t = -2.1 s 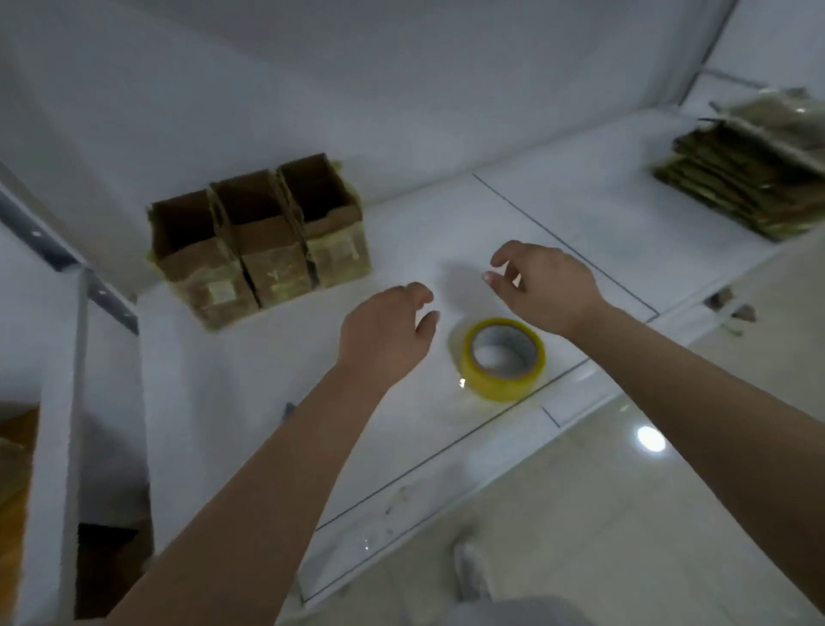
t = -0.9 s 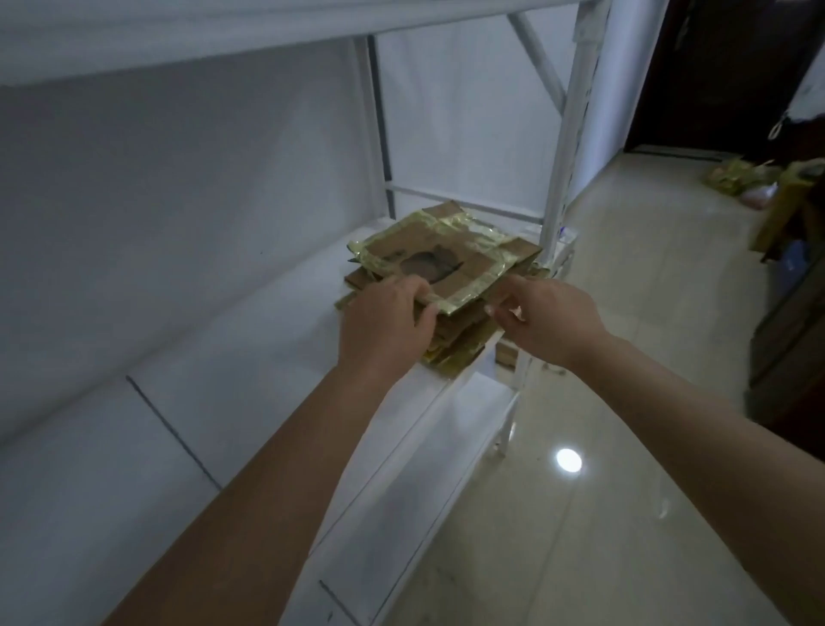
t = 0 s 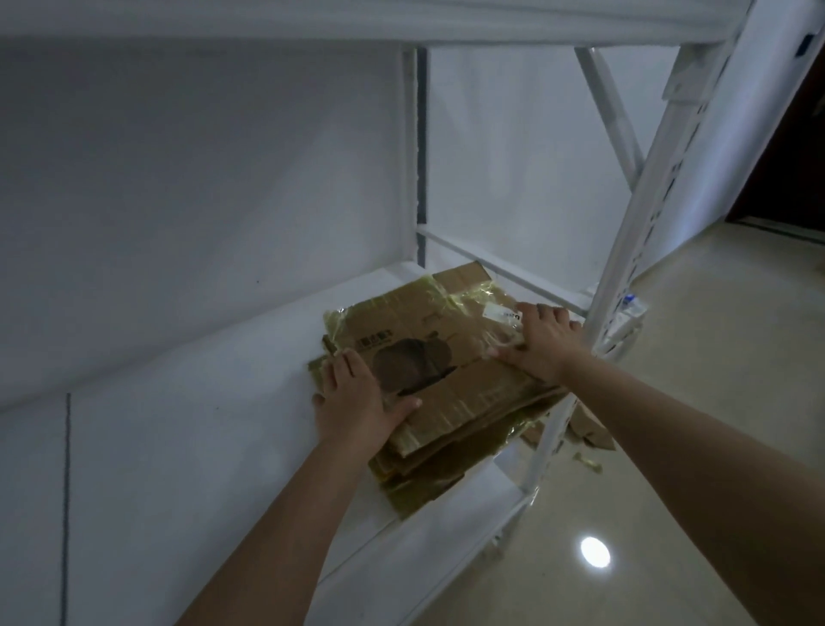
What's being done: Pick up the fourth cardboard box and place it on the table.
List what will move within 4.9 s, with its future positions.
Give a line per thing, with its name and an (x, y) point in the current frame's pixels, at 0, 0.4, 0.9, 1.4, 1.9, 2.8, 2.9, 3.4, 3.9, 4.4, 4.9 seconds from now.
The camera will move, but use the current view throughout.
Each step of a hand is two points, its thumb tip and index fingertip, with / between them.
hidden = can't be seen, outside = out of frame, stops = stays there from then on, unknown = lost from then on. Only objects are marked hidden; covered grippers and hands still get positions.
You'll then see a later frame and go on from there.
brown printed cardboard box: (432, 355) (438, 352) (434, 290) (254, 506) outside hidden hidden hidden hidden hidden hidden
left hand: (421, 393)/(341, 344) (423, 405)/(341, 356) (330, 307)/(334, 307) (41, 466)/(71, 451) unknown
right hand: (485, 349)/(520, 304) (486, 358)/(531, 294) (505, 332)/(610, 243) (393, 508)/(449, 455) unknown

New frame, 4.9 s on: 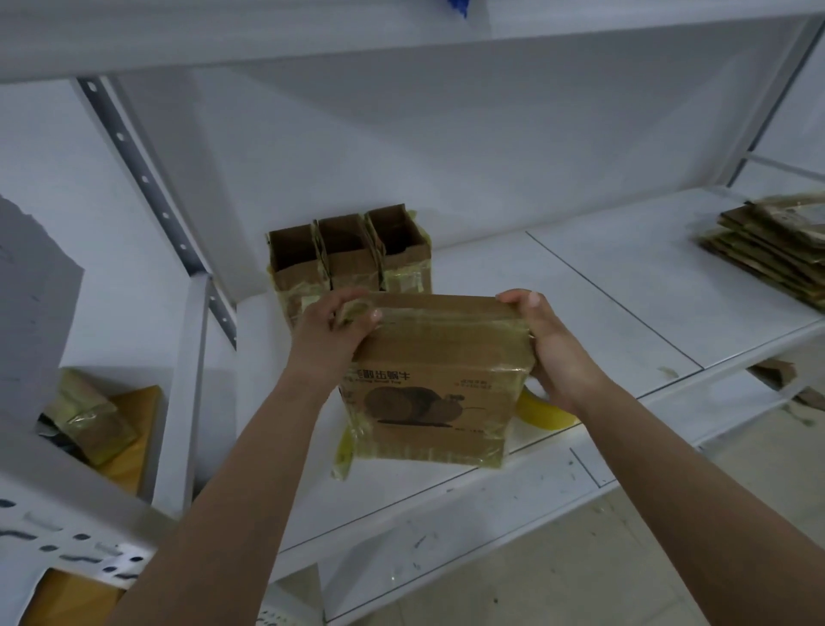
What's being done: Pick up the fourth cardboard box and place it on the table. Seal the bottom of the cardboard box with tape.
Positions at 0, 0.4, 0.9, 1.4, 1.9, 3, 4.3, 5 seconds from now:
brown printed cardboard box: (434, 378) (433, 380) (440, 381) (482, 397) (488, 392) stops
yellow tape roll: (544, 408) (549, 388) (599, 304) (519, 310) (515, 305) (525, 307) (504, 300) (553, 304)
left hand: (380, 306)/(375, 289) (373, 307)/(390, 296) (374, 300)/(394, 292) (400, 292)/(418, 303) (471, 250)/(488, 251) (352, 300)/(362, 297) (368, 295)/(363, 281) (486, 399)/(448, 284)
right hand: (527, 290)/(494, 298) (529, 431)/(531, 384) (587, 304)/(588, 307) (514, 272)/(491, 285) (504, 267)/(483, 295) (469, 248)/(489, 263) (472, 240)/(458, 243) (509, 235)/(549, 271)

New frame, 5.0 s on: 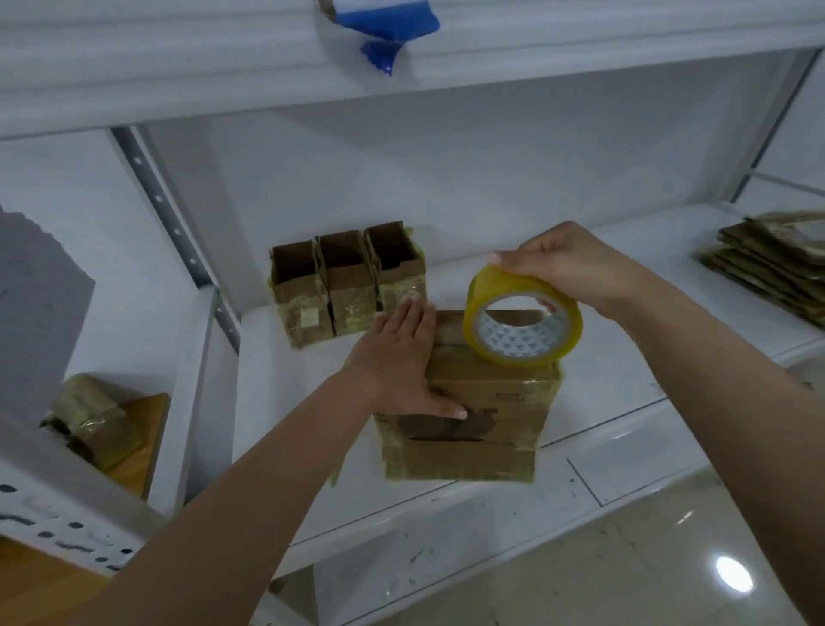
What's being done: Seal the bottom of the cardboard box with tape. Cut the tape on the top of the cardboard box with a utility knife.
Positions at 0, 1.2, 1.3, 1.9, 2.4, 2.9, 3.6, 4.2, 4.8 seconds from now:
brown printed cardboard box: (467, 398) (450, 390) (450, 390) (450, 390) (461, 396) (466, 397) (475, 385) (454, 376) (476, 379)
yellow tape roll: (522, 318) (591, 380) (591, 380) (589, 384) (590, 382) (608, 408) (633, 408) (630, 442) (585, 381)
yellow utility knife: (338, 450) (338, 450) (338, 450) (320, 302) (516, 297) (536, 308) (582, 349) (544, 308) (503, 355)
left hand: (466, 409)/(433, 298) (342, 336)/(338, 325) (333, 382)/(327, 397) (325, 300)/(327, 306) (514, 291)/(520, 331) (528, 302)/(526, 337) (558, 337)/(545, 340) (553, 331)/(517, 303) (476, 393)/(527, 344)
right hand: (480, 252)/(519, 286) (524, 324)/(575, 348) (525, 325)/(567, 344) (520, 325)/(550, 348) (569, 344)/(553, 338) (566, 359)/(558, 359) (601, 348)/(586, 355) (593, 388)/(586, 394) (554, 320)/(547, 327)

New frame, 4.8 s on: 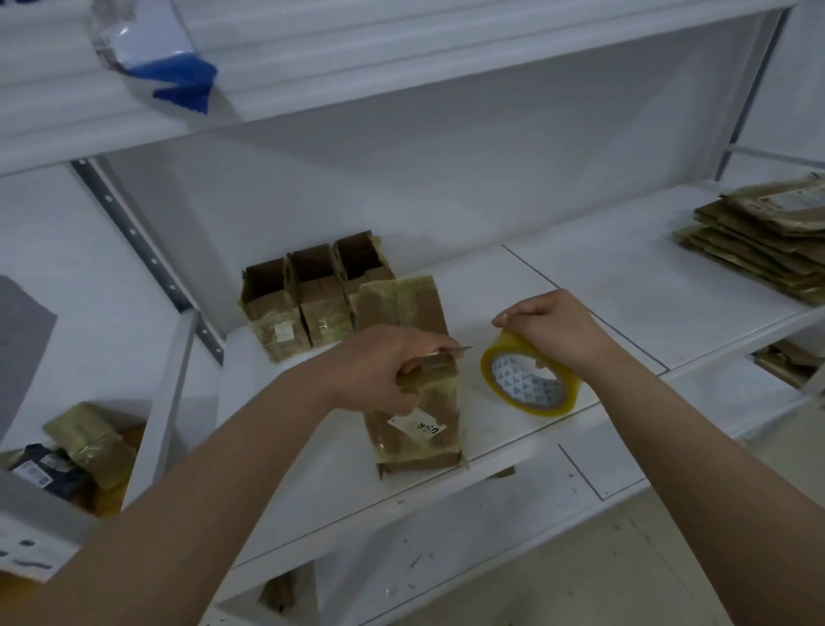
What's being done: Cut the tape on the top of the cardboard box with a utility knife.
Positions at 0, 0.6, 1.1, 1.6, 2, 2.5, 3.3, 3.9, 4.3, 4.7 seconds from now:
yellow tape roll: (530, 374) (531, 372) (528, 339) (551, 390) (518, 422) (513, 428) (527, 438) (574, 418) (562, 428) (577, 442)
yellow utility knife: (438, 355) (470, 295) (381, 278) (301, 363) (331, 398) (304, 358) (429, 316) (494, 379) (461, 333) (460, 333)
left hand: (418, 394)/(466, 343) (515, 290)/(485, 320) (404, 270)/(387, 306) (321, 348)/(312, 380) (354, 377)/(358, 417) (330, 331)/(339, 360) (439, 308)/(442, 347) (484, 362)/(458, 383) (469, 340)/(448, 360) (461, 366)/(436, 340)
right hand: (498, 316)/(489, 324) (498, 301)/(482, 317) (508, 262)/(509, 293) (471, 341)/(489, 339) (467, 370)/(477, 373) (464, 370)/(472, 375) (475, 397)/(474, 390) (505, 362)/(502, 371) (507, 367)/(502, 371) (524, 388)/(519, 391)

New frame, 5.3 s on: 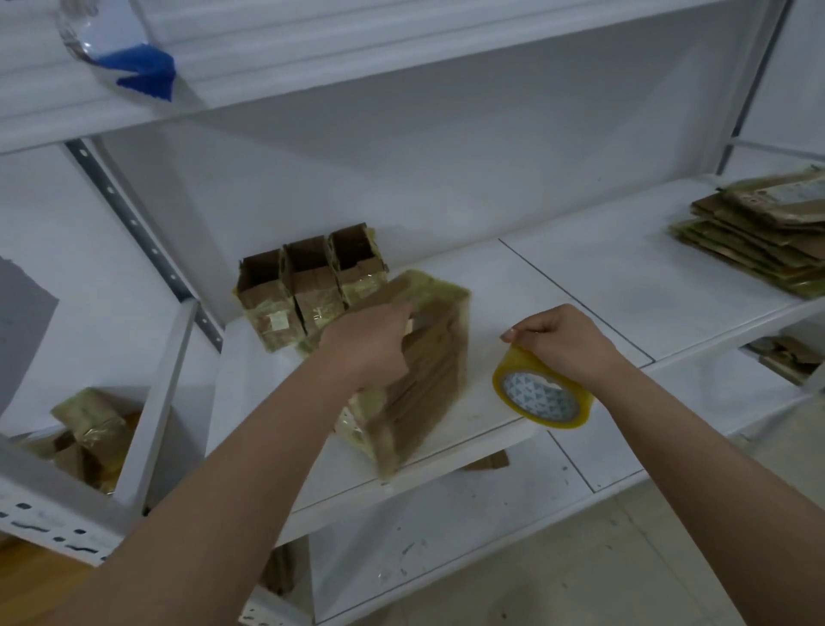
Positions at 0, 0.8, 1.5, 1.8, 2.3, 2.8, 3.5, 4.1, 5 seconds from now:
brown printed cardboard box: (402, 374) (380, 374) (383, 366) (383, 366) (383, 366) (383, 366) (383, 366) (380, 364) (389, 367)
yellow tape roll: (543, 388) (547, 366) (518, 350) (493, 355) (546, 370) (510, 400) (481, 419) (487, 423) (532, 409)
yellow utility knife: (409, 327) (467, 307) (386, 284) (423, 272) (278, 334) (277, 377) (275, 331) (420, 301) (464, 366)
left hand: (404, 358)/(406, 316) (484, 329)/(452, 328) (428, 284)/(423, 301) (466, 284)/(449, 311) (312, 330)/(307, 356) (306, 368)/(305, 400) (283, 325)/(305, 359) (423, 292)/(426, 339) (454, 356)/(432, 376)
right hand: (501, 331)/(497, 337) (517, 303)/(508, 312) (471, 284)/(462, 289) (454, 272)/(451, 292) (471, 322)/(492, 318) (446, 351)/(466, 351) (434, 365)/(446, 371) (443, 379)/(441, 372) (474, 350)/(471, 361)

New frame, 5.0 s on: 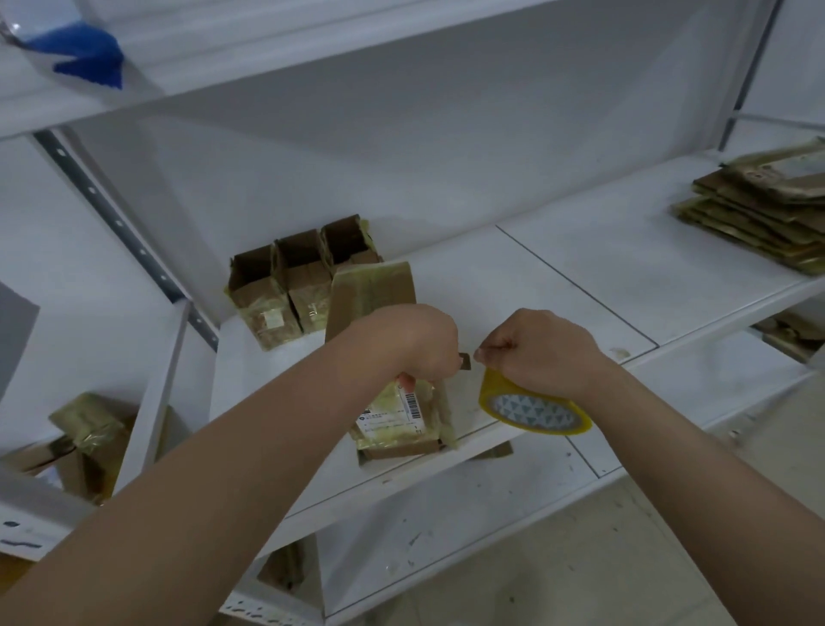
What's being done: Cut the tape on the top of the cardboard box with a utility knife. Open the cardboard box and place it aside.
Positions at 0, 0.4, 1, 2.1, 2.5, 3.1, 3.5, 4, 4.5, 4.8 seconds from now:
yellow tape roll: (534, 403) (526, 416) (516, 427) (533, 394) (515, 365) (475, 314) (490, 357) (410, 348) stops
yellow utility knife: (463, 361) (438, 320) (452, 330) (450, 325) (458, 293) (325, 265) (291, 401) (278, 417) (259, 440) (259, 440)
left hand: (452, 351)/(430, 372) (447, 338)/(446, 317) (460, 321)/(434, 353) (438, 363)/(423, 335) (498, 311)/(482, 321) (353, 261)/(365, 282) (286, 418)/(293, 413) (362, 358)/(358, 343) (364, 386)/(364, 362) (357, 387)/(355, 351)
right hand: (473, 344)/(470, 355) (471, 358)/(468, 364) (469, 367)/(469, 381) (493, 326)/(486, 335) (492, 284)/(476, 305) (478, 283)/(478, 267) (474, 383)/(468, 356) (370, 338)/(370, 331) (383, 372)/(379, 347) (393, 381)/(400, 339)

